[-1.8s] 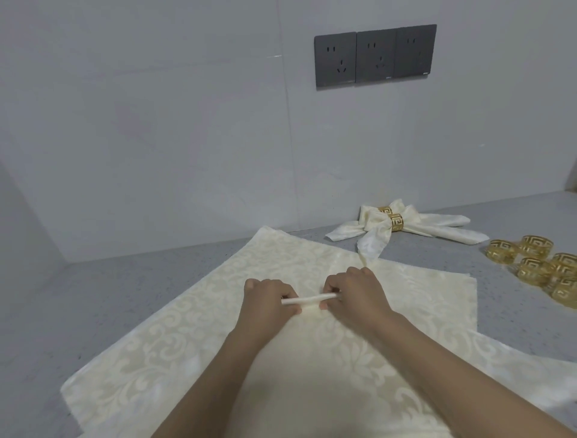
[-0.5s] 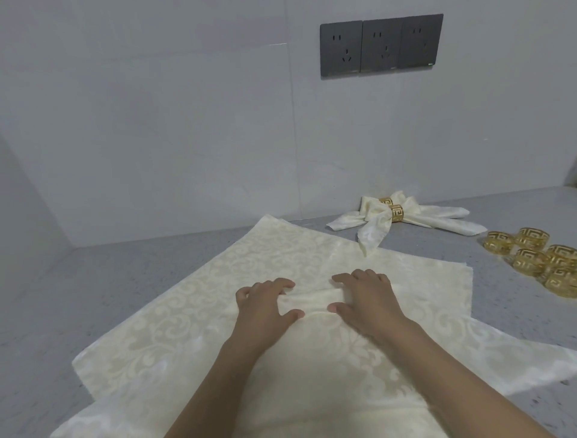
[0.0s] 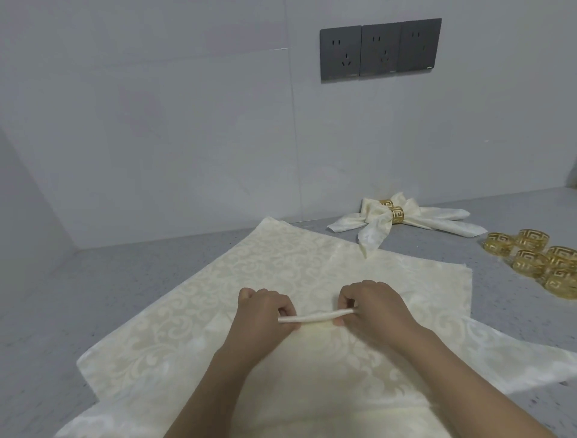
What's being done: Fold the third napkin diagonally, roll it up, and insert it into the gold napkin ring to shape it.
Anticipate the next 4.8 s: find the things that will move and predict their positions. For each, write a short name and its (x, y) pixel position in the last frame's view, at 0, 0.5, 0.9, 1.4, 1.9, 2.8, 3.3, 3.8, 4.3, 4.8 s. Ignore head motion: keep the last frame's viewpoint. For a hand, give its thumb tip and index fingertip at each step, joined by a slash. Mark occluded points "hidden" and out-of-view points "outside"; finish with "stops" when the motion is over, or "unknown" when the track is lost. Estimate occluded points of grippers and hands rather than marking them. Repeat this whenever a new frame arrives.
cream damask napkin: (316, 361) (316, 364) (318, 363) (322, 373) (328, 379) (338, 412) (323, 408) (287, 403) (277, 406) (298, 421)
left hand: (298, 313)/(296, 317) (298, 320)/(290, 332) (304, 334)/(289, 314) (304, 356)/(295, 354) (309, 368)/(296, 376) (307, 396)/(286, 426) (304, 391)/(309, 347) (260, 402)/(243, 385) (266, 401)/(241, 401) (280, 412)/(291, 417)
right hand: (332, 313)/(341, 311) (332, 323)/(359, 326) (331, 328)/(335, 303) (337, 343)/(346, 338) (346, 354)/(360, 361) (360, 381)/(413, 401) (349, 395)/(317, 387) (282, 403)/(277, 381) (273, 401)/(272, 376) (309, 391)/(298, 408)

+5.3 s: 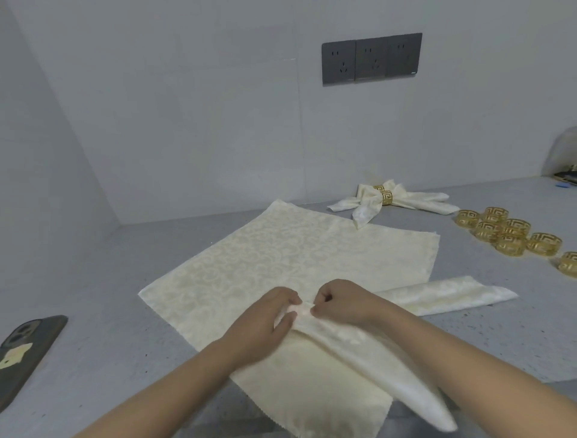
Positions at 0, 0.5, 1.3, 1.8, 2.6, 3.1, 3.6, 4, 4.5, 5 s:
cream damask napkin: (307, 314) (313, 319) (333, 317) (333, 318) (323, 328) (324, 322) (325, 324) (331, 319) (329, 313) (330, 306)
left hand: (294, 310)/(304, 301) (305, 313)/(312, 294) (314, 316)/(312, 298) (316, 316)/(310, 300) (312, 337)/(312, 304) (316, 312)/(317, 282) (314, 311)/(330, 294) (326, 327)/(332, 294) (311, 306)/(335, 291) (327, 307)/(334, 291)
right hand: (314, 310)/(323, 312) (319, 308)/(317, 298) (363, 299)/(381, 295) (344, 293)/(349, 294) (340, 313)/(326, 310) (331, 297)/(330, 298) (330, 343)/(326, 312) (336, 317)/(329, 311) (339, 300)/(338, 307) (337, 307)/(335, 306)

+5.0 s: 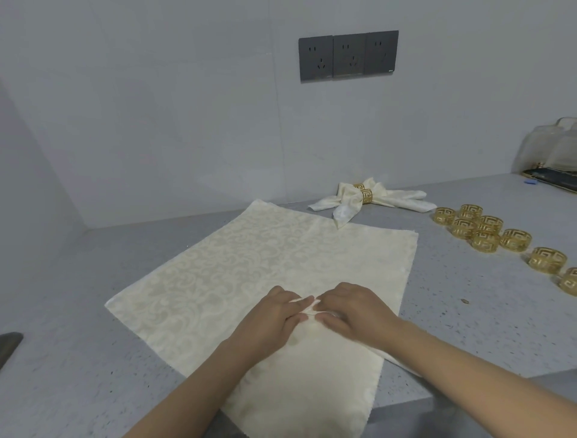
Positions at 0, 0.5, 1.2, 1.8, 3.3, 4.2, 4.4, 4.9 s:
cream damask napkin: (310, 312) (329, 296) (446, 270) (457, 269) (349, 269) (348, 286) (352, 296) (358, 304)
gold napkin ring: (569, 282) (569, 282) outside outside (439, 303) (423, 310) (418, 310) (397, 312)
left hand: (306, 312)/(314, 295) (317, 294)/(325, 279) (439, 272)/(434, 264) (446, 272)/(443, 261) (332, 273)/(331, 254) (330, 290)/(336, 270) (336, 297)/(343, 278) (341, 310)/(352, 291)
right hand: (317, 312)/(315, 310) (334, 294)/(329, 285) (523, 269)/(530, 255) (553, 277)/(552, 260) (398, 307)/(396, 273) (388, 323)/(380, 291) (385, 323)/(374, 293) (368, 316)/(363, 283)

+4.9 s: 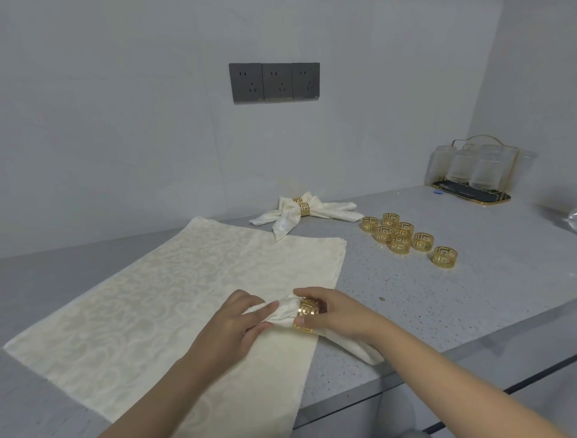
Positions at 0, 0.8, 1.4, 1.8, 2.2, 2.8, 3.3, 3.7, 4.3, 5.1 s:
cream damask napkin: (284, 312) (282, 331) (290, 328) (290, 331) (289, 327) (290, 330) (276, 329) (267, 332) (260, 337) (267, 325)
gold napkin ring: (307, 313) (307, 320) (309, 321) (306, 324) (304, 325) (293, 328) (267, 330) (271, 331) (269, 336) (269, 324)
left hand: (269, 319)/(278, 299) (278, 338)/(284, 331) (292, 315)/(301, 311) (288, 320)/(303, 321) (313, 346)/(304, 300) (297, 344)/(291, 315) (268, 342)/(262, 308) (263, 346)/(249, 337) (245, 326)/(233, 319) (245, 319)/(240, 312)
right hand: (293, 322)/(291, 290) (295, 333)/(291, 310) (297, 339)/(298, 307) (299, 342)/(304, 311) (303, 328)/(299, 306) (306, 327)/(303, 319) (304, 328)/(303, 314) (255, 347)/(250, 312) (262, 352)/(255, 309) (283, 305)/(284, 292)

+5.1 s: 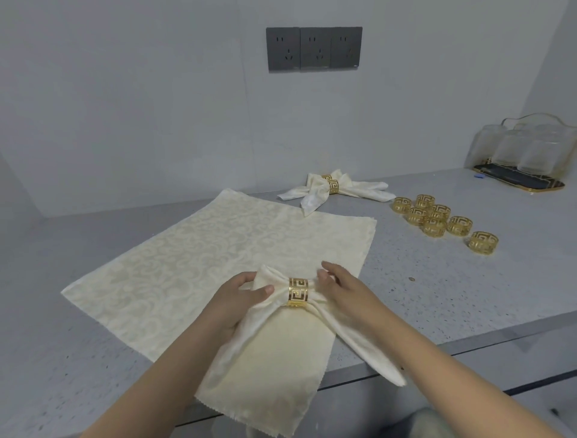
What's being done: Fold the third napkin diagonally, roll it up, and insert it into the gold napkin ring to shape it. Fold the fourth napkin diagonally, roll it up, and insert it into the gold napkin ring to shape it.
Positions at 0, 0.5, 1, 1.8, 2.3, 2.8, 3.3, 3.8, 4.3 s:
cream damask napkin: (296, 294) (299, 277) (300, 270) (323, 230) (336, 202) (336, 193) stops
gold napkin ring: (298, 293) (302, 275) (302, 268) (325, 228) (338, 200) (338, 192) stops
left hand: (275, 286)/(270, 279) (290, 277)/(290, 275) (294, 253)/(280, 249) (324, 222)/(310, 224) (335, 191)/(317, 190) (332, 191)/(316, 185) (332, 192)/(316, 179) (322, 203)/(313, 191) (290, 266)/(286, 252)
right hand: (314, 275)/(313, 264) (329, 249)/(326, 264) (323, 240)/(312, 246) (351, 212)/(345, 225) (354, 188)/(353, 187) (356, 180)/(353, 185) (360, 183)/(356, 185) (356, 198)/(350, 192) (333, 256)/(321, 246)

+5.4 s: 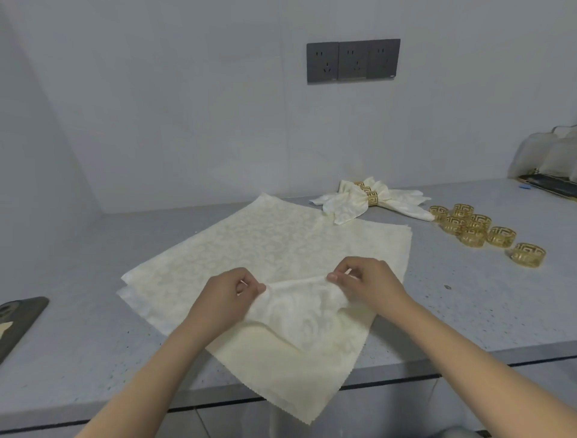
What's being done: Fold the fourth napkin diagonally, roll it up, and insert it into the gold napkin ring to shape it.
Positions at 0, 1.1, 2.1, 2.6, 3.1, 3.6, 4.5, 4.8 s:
cream damask napkin: (284, 289) (286, 295) (277, 273) (274, 273) (268, 271) (269, 272) (267, 273) (267, 278)
left hand: (263, 280)/(256, 292) (284, 274)/(271, 288) (271, 228)/(246, 235) (260, 229)/(253, 230) (257, 225)/(253, 218) (257, 225)/(255, 219) (262, 230)/(257, 234) (265, 237)/(259, 227)
right hand: (326, 272)/(333, 281) (297, 294)/(295, 282) (286, 218)/(297, 237) (285, 224)/(288, 229) (279, 222)/(279, 226) (274, 222)/(276, 222) (270, 229)/(275, 231) (267, 234)/(270, 227)

